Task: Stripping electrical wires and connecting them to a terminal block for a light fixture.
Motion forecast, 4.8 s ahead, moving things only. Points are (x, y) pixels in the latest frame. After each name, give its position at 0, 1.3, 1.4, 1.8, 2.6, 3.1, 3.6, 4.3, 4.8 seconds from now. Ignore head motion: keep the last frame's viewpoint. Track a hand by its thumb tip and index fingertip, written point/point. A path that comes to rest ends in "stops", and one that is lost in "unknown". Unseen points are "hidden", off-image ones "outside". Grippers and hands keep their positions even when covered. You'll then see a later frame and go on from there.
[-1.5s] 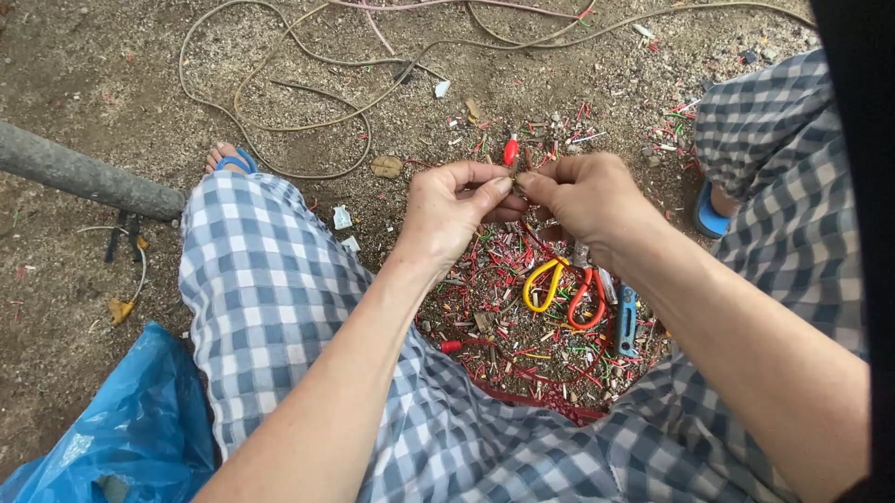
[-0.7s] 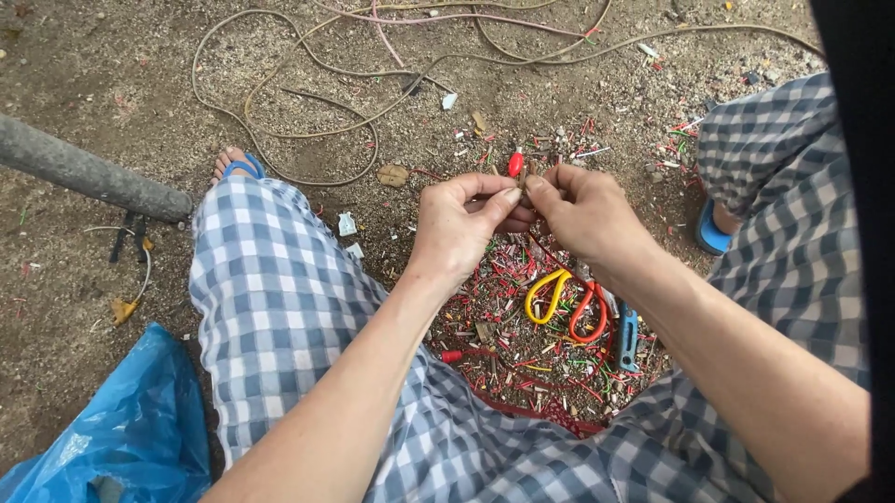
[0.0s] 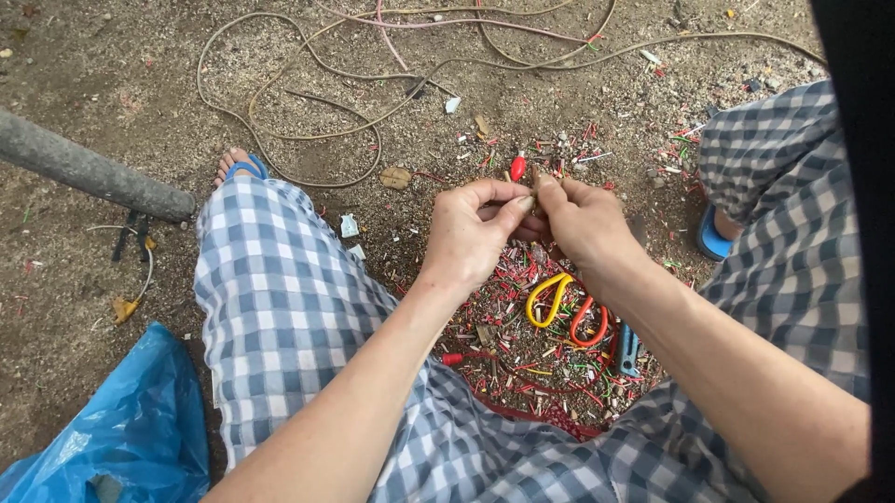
left hand: (526, 196)/(532, 187) (520, 195)/(523, 189) (518, 194)/(523, 191) (522, 197)/(524, 191) (507, 191)/(511, 185) (513, 195)/(515, 190) (511, 195)/(514, 190) (519, 198)/(522, 194) (506, 191)/(510, 184)
right hand: (539, 176)/(529, 209) (533, 179)/(525, 217) (528, 175)/(527, 211) (538, 178)/(529, 207) (526, 192)/(526, 207) (530, 191)/(523, 215) (532, 200)/(526, 207) (536, 188)/(519, 215) (521, 197)/(521, 203)

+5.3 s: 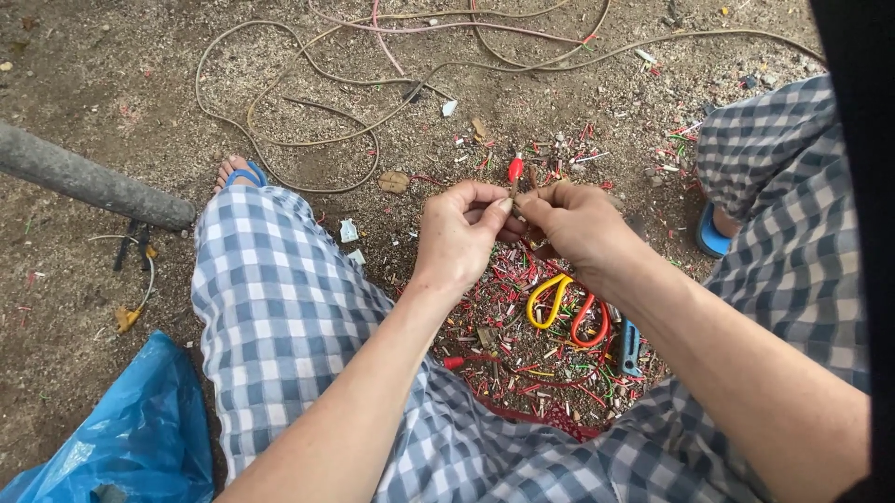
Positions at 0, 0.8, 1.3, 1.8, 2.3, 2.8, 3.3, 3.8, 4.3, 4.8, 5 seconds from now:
red wire with brass plug pins: (529, 253) (529, 253) (529, 254) (525, 258) (509, 257) (510, 248) (509, 256) (488, 235) (499, 240) (500, 246) (501, 247)
clear tester screwdriver: (612, 312) (612, 312) (612, 312) (612, 312) (612, 312) (612, 312) (593, 250) (605, 251) (586, 182) (537, 217) (542, 206)
left hand: (503, 200)/(509, 195) (500, 198)/(505, 192) (501, 202)/(506, 195) (506, 208)/(511, 203) (470, 209)/(475, 202) (469, 205)/(470, 200) (462, 212)/(466, 210) (428, 196)/(431, 188) (413, 178)/(416, 167) (419, 186)/(424, 169) (411, 186)/(416, 171)
right hand: (519, 202)/(518, 211) (515, 198)/(516, 210) (516, 201)/(515, 217) (516, 201)/(517, 219) (564, 276)/(564, 285) (593, 312)/(596, 309) (571, 319)/(593, 317) (577, 306)/(593, 311) (566, 174)/(547, 173) (532, 212)/(516, 195) (538, 205)/(522, 189)

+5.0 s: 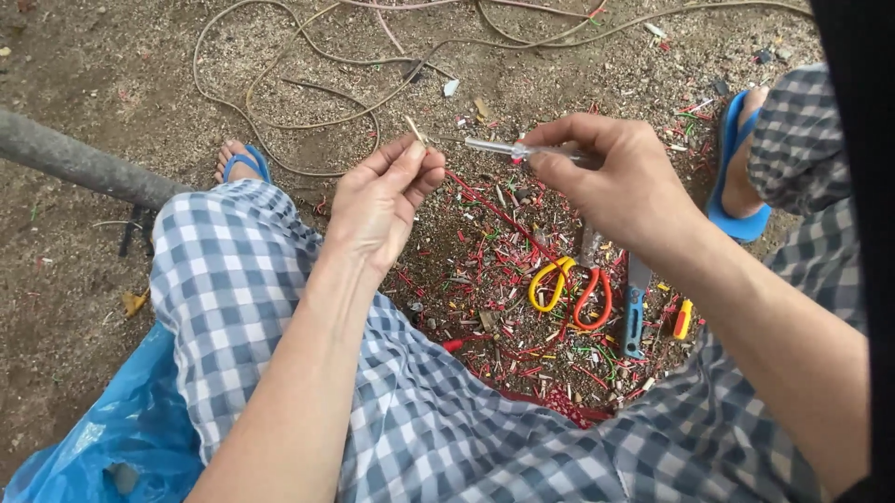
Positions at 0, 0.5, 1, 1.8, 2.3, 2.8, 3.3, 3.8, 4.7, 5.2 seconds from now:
red wire with brass plug pins: (503, 215) (508, 220) (497, 240) (500, 249) (501, 250) (500, 250) (500, 257) stops
clear tester screwdriver: (531, 151) (534, 159) (540, 174) (552, 187) (550, 193) (551, 191) (552, 197) (552, 206) (547, 199) (547, 196)
left hand: (413, 153)/(418, 139) (418, 160)/(426, 148) (429, 177)/(434, 169) (444, 191)/(449, 184) (443, 194)/(448, 188) (449, 195)/(455, 188) (450, 205)/(456, 200) (450, 215)/(457, 211) stops
right hand: (539, 168)/(523, 152) (543, 172)/(528, 158) (542, 184)/(530, 178) (554, 194)/(559, 199) (547, 205)/(556, 196) (557, 182)/(551, 214) (558, 204)/(557, 213) (552, 209)/(556, 222) (544, 202)/(548, 212) (539, 201)/(548, 214)

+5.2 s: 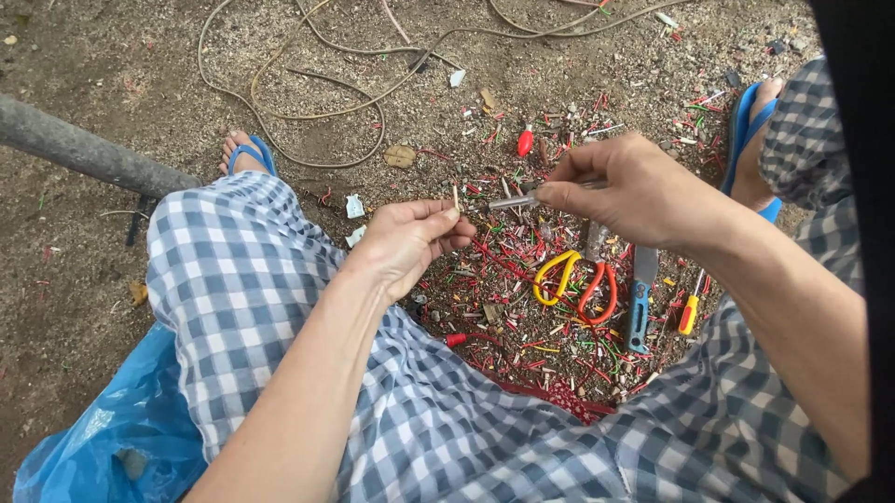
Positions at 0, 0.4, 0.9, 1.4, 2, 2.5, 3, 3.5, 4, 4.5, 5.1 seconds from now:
red wire with brass plug pins: (503, 263) (503, 257) (503, 256) (503, 262) (502, 254) (505, 235) (503, 220) (501, 234) (502, 230) (501, 239) (504, 238)
clear tester screwdriver: (551, 194) (550, 193) (550, 203) (549, 213) (547, 201) (546, 194) (547, 180) (548, 178) (552, 177) (553, 191) (553, 187)
left hand: (453, 213)/(458, 209) (449, 206)/(457, 203) (448, 209)/(457, 202) (450, 210)/(456, 207) (445, 211)/(451, 202) (444, 204)/(445, 189) (447, 195)/(447, 173) (452, 203)/(457, 182) (449, 200)/(455, 182) (451, 209)/(459, 192) (452, 210)/(460, 195)
right hand: (543, 199)/(552, 212) (555, 196)/(557, 213) (548, 194)/(548, 225) (551, 198)/(547, 234) (553, 207)/(551, 204) (554, 200)/(553, 195) (557, 191)/(557, 183) (557, 190)/(560, 180) (560, 183)/(563, 185) (562, 172)/(561, 203) (563, 193)/(562, 187)

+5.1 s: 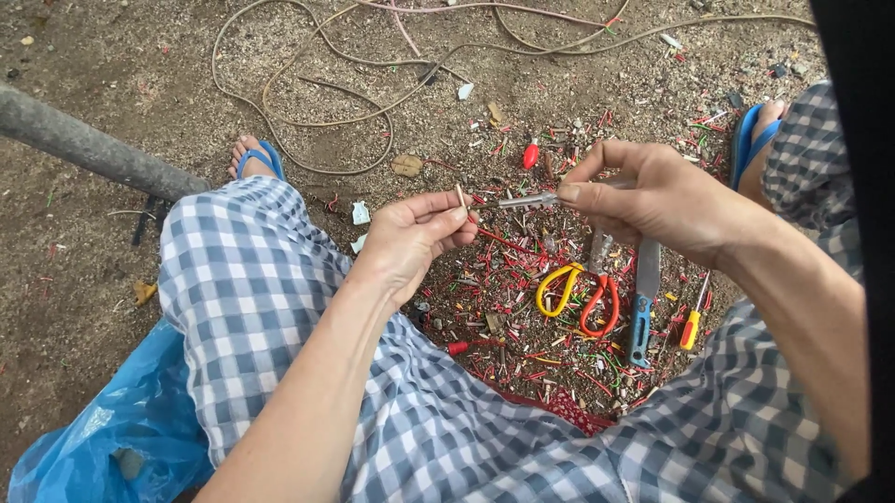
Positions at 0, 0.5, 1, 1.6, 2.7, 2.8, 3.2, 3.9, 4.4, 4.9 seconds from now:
red wire with brass plug pins: (510, 245) (506, 249) (506, 242) (496, 229) (531, 256) (527, 267) (526, 270) (509, 275) (529, 233) (512, 261)
clear tester screwdriver: (562, 196) (557, 201) (559, 198) (567, 184) (524, 202) (524, 207) (534, 211) (529, 210) (551, 183) (539, 161)
left hand: (460, 216)/(468, 201) (457, 216)/(465, 202) (458, 210)/(462, 197) (445, 196)/(450, 179) (429, 155)/(440, 144) (437, 160)/(446, 155) (452, 166)/(463, 164) (450, 159)/(461, 167) (442, 149)/(453, 155) (431, 153)/(446, 150)
right hand: (572, 201)/(570, 196) (561, 199)/(565, 208) (561, 195)/(563, 204) (572, 179)/(570, 184) (490, 208)/(499, 235) (495, 211)/(504, 237) (501, 220)/(508, 244) (486, 224)/(492, 253) (541, 191)/(516, 194) (537, 176)/(523, 155)

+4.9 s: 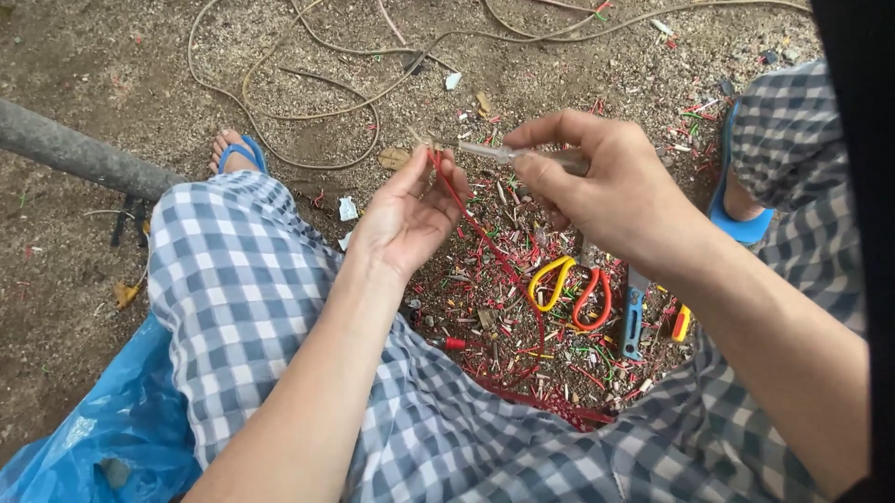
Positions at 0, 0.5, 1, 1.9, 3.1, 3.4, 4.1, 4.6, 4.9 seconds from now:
red wire with brass plug pins: (501, 258) (505, 262) (503, 261) (501, 260) (490, 265) (497, 255) (511, 245) (497, 240) (508, 211)
clear tester screwdriver: (524, 156) (530, 155) (533, 161) (538, 172) (541, 167) (540, 169) (521, 193) (562, 161) (602, 223)
left hand: (417, 150)/(431, 146) (428, 154)/(443, 152) (434, 160)/(448, 157) (442, 172)/(453, 167) (441, 174)/(463, 164) (444, 176)/(458, 166) (428, 171)/(438, 158) (427, 168)/(432, 160) (438, 176)/(436, 156)
right hand: (523, 172)/(508, 151) (533, 166)/(515, 148) (536, 170)/(518, 153) (537, 180)/(524, 174) (548, 172)/(531, 168) (546, 174)/(527, 166) (527, 196)/(514, 193) (578, 159)/(567, 158) (616, 216)/(622, 216)

